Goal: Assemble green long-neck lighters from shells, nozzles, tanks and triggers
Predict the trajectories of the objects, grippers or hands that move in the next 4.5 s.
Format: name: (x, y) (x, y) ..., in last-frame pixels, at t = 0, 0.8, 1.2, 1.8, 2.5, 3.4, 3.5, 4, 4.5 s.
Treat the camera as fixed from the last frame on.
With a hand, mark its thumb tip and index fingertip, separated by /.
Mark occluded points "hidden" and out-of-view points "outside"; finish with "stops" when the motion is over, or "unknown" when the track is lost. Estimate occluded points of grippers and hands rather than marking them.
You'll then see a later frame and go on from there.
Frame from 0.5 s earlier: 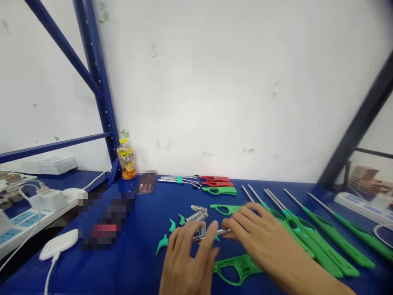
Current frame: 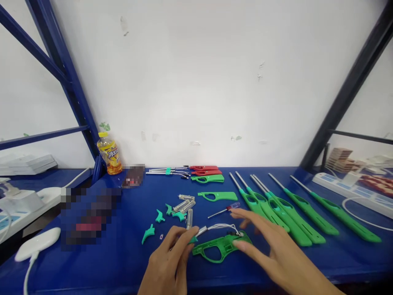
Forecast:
open green shell half: (225, 245) (224, 249) (226, 251) (226, 252) (225, 252) (225, 252) (226, 252) (229, 252) (230, 252)
metal nozzle with teal collar and wires: (196, 235) (186, 253) (185, 252) (184, 249) (184, 249) (184, 245) stops
teal plastic trigger: (149, 234) (149, 234) (149, 234) (149, 234) (149, 234) (149, 231) (152, 229) (217, 262) (220, 263)
left hand: (187, 244)/(201, 227) (179, 262)/(193, 246) (176, 262)/(192, 248) (175, 260)/(192, 247) (177, 266)/(194, 245) (143, 232)/(147, 228) (150, 229)/(151, 227) (200, 255)/(213, 258) (195, 269)/(219, 254)
right hand: (235, 239)/(231, 211) (230, 244)/(223, 240) (232, 246)/(226, 242) (232, 252)/(232, 253) (233, 254)/(231, 257) (234, 250)/(232, 256) (234, 249)/(232, 254) stops

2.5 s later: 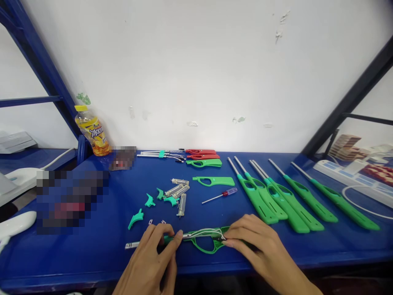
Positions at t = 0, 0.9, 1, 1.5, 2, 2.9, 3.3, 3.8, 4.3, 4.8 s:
teal plastic trigger: (136, 218) (137, 216) (138, 214) (208, 247) (211, 247) (212, 241) (216, 237) (215, 234) stops
left hand: (165, 251)/(184, 231) (129, 217)/(134, 212) (135, 215)/(138, 211) (191, 242)/(204, 244) (184, 253)/(211, 239) (187, 243)/(208, 230) (193, 234)/(210, 230) (192, 230)/(211, 227) (190, 228)/(209, 226) (207, 235)/(214, 228)
right hand: (226, 240)/(223, 243) (227, 237)/(224, 241) (228, 236)/(224, 239) (228, 234)/(225, 238) (228, 234)/(225, 238) (228, 235)/(227, 241) (228, 237)/(225, 242) (227, 236)/(224, 240) (228, 237)/(223, 241) (227, 236)/(220, 236)

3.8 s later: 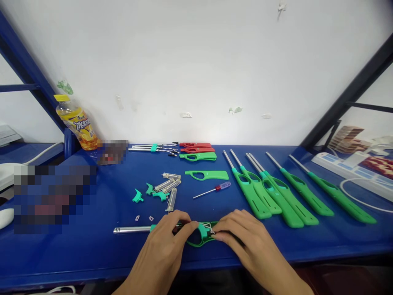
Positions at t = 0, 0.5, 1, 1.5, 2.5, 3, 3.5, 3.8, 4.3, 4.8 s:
left hand: (179, 226)/(199, 223) (177, 225)/(198, 222) (194, 232)/(201, 225) (195, 231)/(201, 224) unknown

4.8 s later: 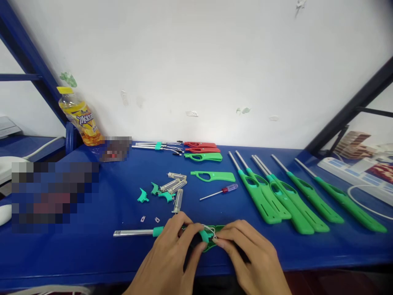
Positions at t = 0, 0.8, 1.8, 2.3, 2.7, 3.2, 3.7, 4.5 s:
clear fuel tank: (178, 201) (178, 201) (180, 206) (203, 187) (210, 187) (203, 193) (202, 193) (200, 194)
small metal clip: (142, 219) (142, 219) hidden hidden (180, 179) (188, 187) (189, 190) (189, 192)
left hand: (195, 239)/(205, 229) (195, 237)/(207, 228) (144, 214)/(158, 214) (152, 216)/(157, 224) (179, 178)/(181, 185) (193, 178)/(188, 188) (196, 185)/(186, 192) (200, 190)/(173, 207)
right hand: (223, 235)/(216, 241) (224, 241)/(213, 240) (189, 199)/(178, 204) (208, 188)/(201, 188) (202, 189)/(198, 182) (197, 193)/(195, 194) (199, 193)/(198, 199) (201, 192)/(195, 199)

